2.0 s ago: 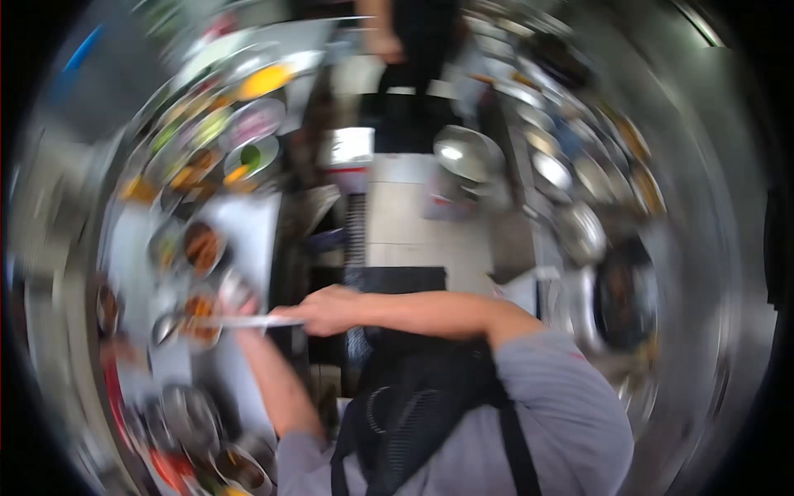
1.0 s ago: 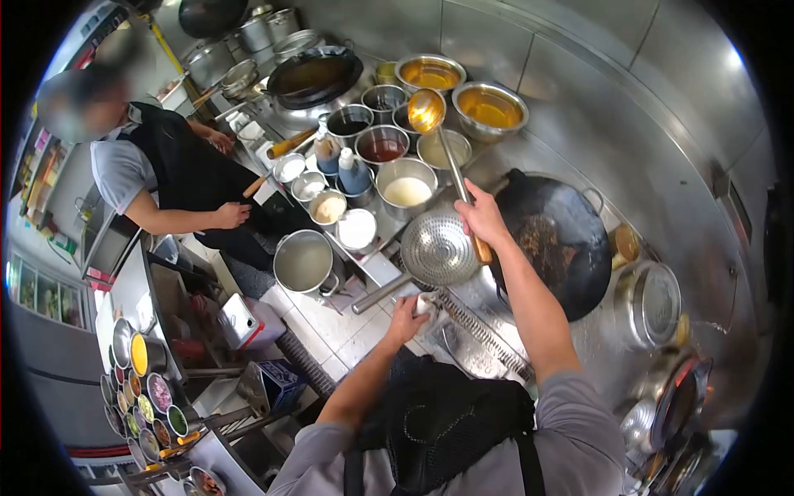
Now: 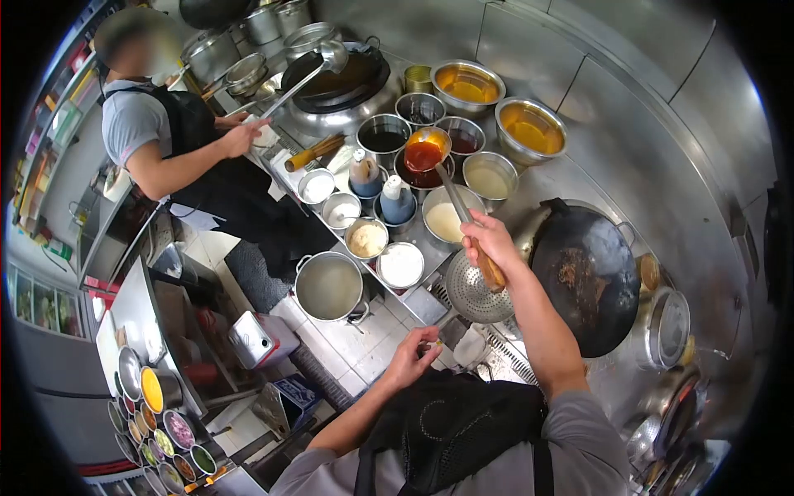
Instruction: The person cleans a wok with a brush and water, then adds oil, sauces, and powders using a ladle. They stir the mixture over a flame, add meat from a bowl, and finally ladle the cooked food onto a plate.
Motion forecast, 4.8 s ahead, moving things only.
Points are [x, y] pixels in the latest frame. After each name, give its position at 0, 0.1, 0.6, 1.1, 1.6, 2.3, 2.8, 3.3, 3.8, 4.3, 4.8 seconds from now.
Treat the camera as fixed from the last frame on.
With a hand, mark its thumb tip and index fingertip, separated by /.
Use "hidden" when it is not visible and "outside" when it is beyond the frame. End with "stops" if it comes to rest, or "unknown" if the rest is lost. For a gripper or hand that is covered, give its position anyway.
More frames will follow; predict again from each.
long steel ladle with wooden handle: [454, 201] [458, 200] [611, 312] [611, 372] [656, 328] [668, 359] [696, 309] [626, 282] [552, 279] [554, 294] [566, 300]
left hand: [439, 346]/[436, 328] [441, 348]/[437, 331] [515, 366]/[516, 350] [550, 362]/[564, 339] [552, 366]/[568, 339] [549, 380]/[555, 360] [489, 260]/[489, 248] [448, 229]/[448, 215] [452, 219]/[450, 218] [527, 214]/[522, 206] [514, 205]/[509, 201]
right hand: [464, 223]/[459, 212] [472, 224]/[467, 213] [619, 351]/[613, 329] [599, 427]/[613, 407] [639, 357]/[652, 345] [662, 366]/[661, 366] [683, 331]/[690, 322] [629, 325]/[629, 312] [564, 330]/[563, 308] [565, 337]/[556, 314] [577, 342]/[568, 321]

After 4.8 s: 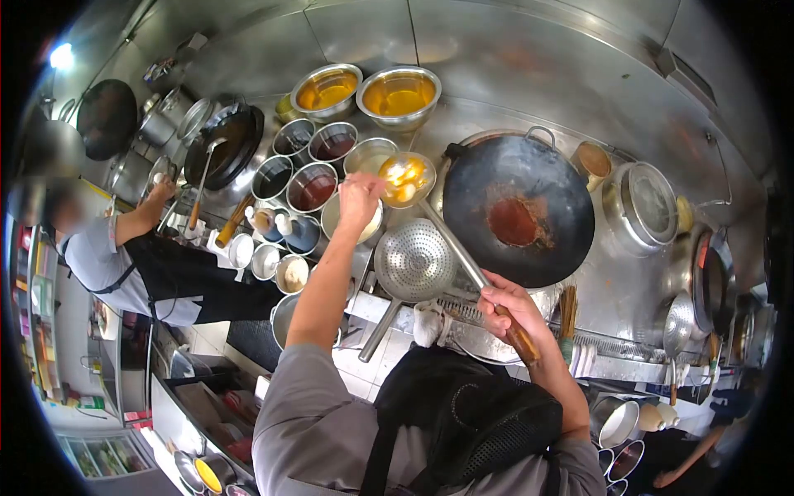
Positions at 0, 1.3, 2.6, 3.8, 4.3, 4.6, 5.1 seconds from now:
long steel ladle with wooden handle: [457, 250] [544, 259] [568, 277] [605, 262] [553, 243] [583, 266] [592, 274]
small steel meat bowl: outside outside [469, 311] [530, 182] [342, 332] outside hidden
left hand: [381, 182]/[376, 181] outside [450, 339]/[440, 319] [495, 203]/[498, 195] [353, 347]/[346, 340] outside [386, 411]/[385, 407]
right hand: [489, 288]/[476, 269] [542, 276]/[541, 263] [577, 306]/[581, 279] [636, 309]/[626, 287] [575, 283]/[569, 261] [622, 298]/[615, 280] [618, 313]/[616, 291]

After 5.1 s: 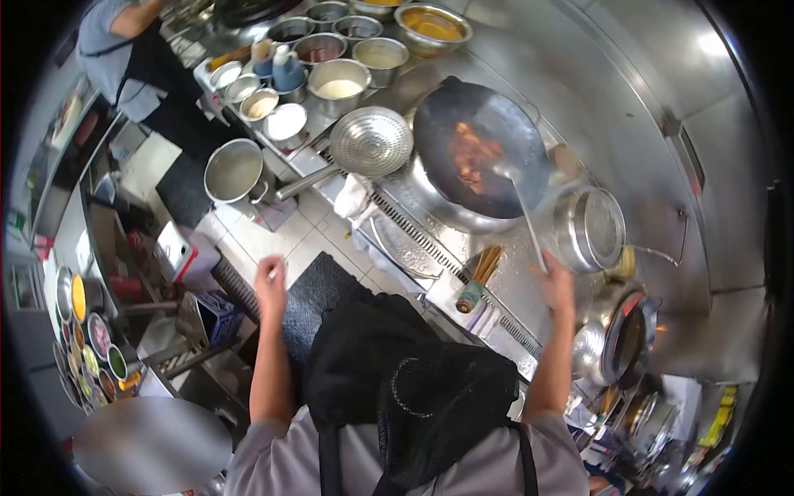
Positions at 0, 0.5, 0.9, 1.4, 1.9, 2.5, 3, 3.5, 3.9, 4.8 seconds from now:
long steel ladle with wooden handle: [528, 223] [494, 180] [530, 216] [507, 239] [504, 257] [506, 264] [502, 228] [523, 218] [490, 194] [505, 223]
white cloth: [354, 196] [361, 196] [400, 187] [422, 222] [396, 270] [404, 270] [409, 258] [442, 202] [442, 201] [408, 258]
black wok: [480, 149] [480, 149] [480, 149] [469, 164] [457, 189] [460, 193] [465, 178] [484, 149] [484, 147] [468, 173]
left hand: [275, 263]/[275, 260] [364, 196]/[353, 180] [399, 163]/[408, 172] [438, 209]/[444, 204] [413, 258]/[416, 251] [423, 259]/[425, 257] [427, 245]/[429, 243] [453, 195]/[454, 194] [454, 192]/[452, 191] [424, 246]/[428, 243]
right hand: [542, 272]/[546, 253] [504, 219]/[510, 203] [538, 273]/[543, 253] [513, 306]/[523, 288] [525, 306]/[527, 283] [548, 314]/[546, 288] [505, 294]/[517, 273] [513, 262]/[525, 252] [512, 250]/[517, 228] [514, 285]/[520, 265]

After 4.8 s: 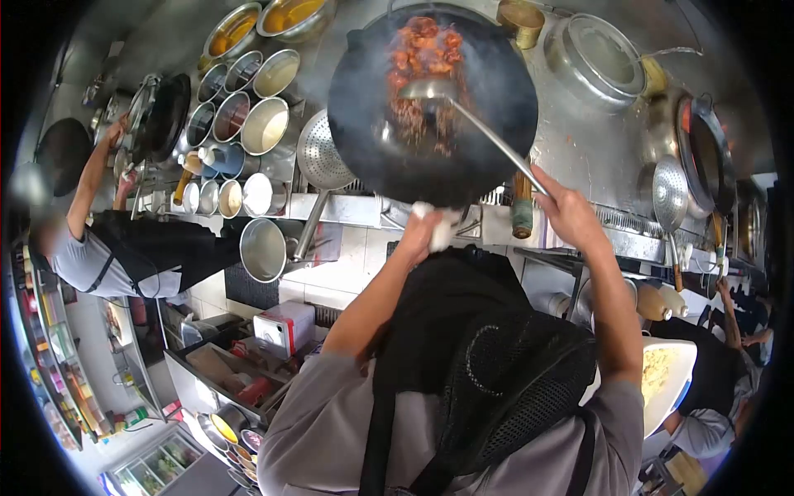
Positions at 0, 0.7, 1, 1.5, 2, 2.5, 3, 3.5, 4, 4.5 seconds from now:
long steel ladle with wooden handle: [494, 139] [508, 184] [497, 120] [515, 120] [334, 10] [345, 9] [496, 172] [505, 199] [498, 181] [518, 109]
white cloth: [435, 228] [434, 221] [440, 210] [438, 156] [451, 153] [444, 152] [418, 205] [428, 229] [423, 209] [421, 200]
black wok: [433, 105] [432, 117] [439, 92] [422, 65] [402, 62] [390, 61] [380, 92] [419, 118] [399, 107] [383, 92]
left hand: [441, 208]/[446, 199] [435, 197]/[443, 194] [441, 188]/[444, 182] [439, 141]/[440, 136] [447, 139]/[428, 142] [441, 132]/[428, 143] [423, 168]/[428, 163] [437, 204]/[443, 202] [423, 185]/[428, 179] [421, 179]/[424, 176]
right hand: [546, 198]/[540, 171] [593, 229]/[576, 199] [548, 175]/[541, 147] [550, 193]/[554, 163] [365, 29]/[364, 13] [378, 38]/[381, 22] [568, 218]/[560, 189] [579, 241]/[565, 212] [575, 228]/[563, 202] [537, 199]/[546, 169]

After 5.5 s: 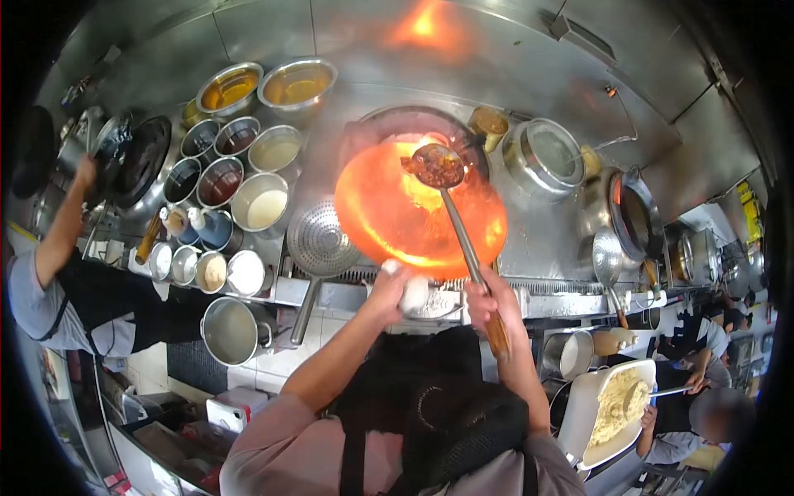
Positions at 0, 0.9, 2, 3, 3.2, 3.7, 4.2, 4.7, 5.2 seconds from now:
long steel ladle with wooden handle: [462, 238] [454, 244] [370, 354] outside outside outside outside stops
white cloth: [409, 289] [388, 277] [363, 409] outside outside outside outside outside outside
black wok: [421, 206] [424, 194] [421, 172] stops
left hand: [416, 265]/[421, 259] [394, 258]/[395, 254] [360, 405]/[349, 400] outside outside outside outside outside outside
right hand: [483, 264]/[477, 273] [475, 281]/[468, 270] [446, 342]/[415, 334] outside outside outside outside outside outside

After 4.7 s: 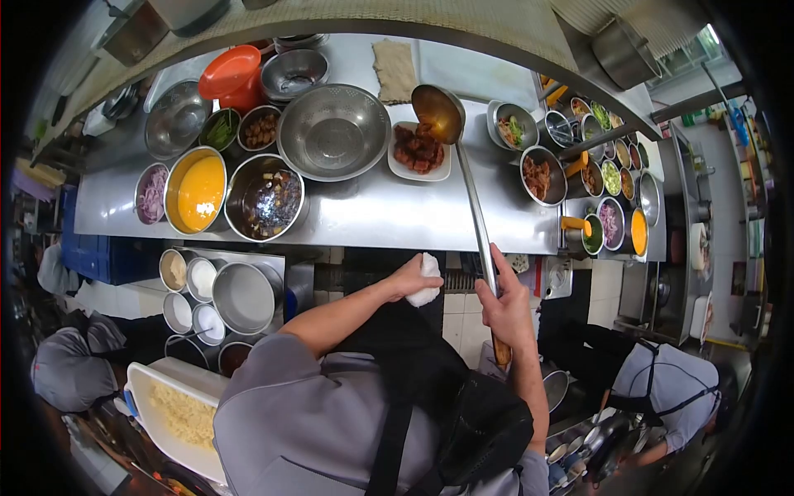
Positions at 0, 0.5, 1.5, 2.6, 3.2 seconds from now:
long steel ladle with wooden handle: [474, 205] [477, 205] outside outside outside
white cloth: [424, 280] [446, 270] [474, 449] [470, 473] hidden
left hand: [441, 278]/[431, 259] [460, 263]/[461, 261] [476, 457]/[480, 454] [468, 472]/[485, 478] outside
right hand: [482, 282]/[494, 244] [490, 298]/[503, 261] outside outside outside

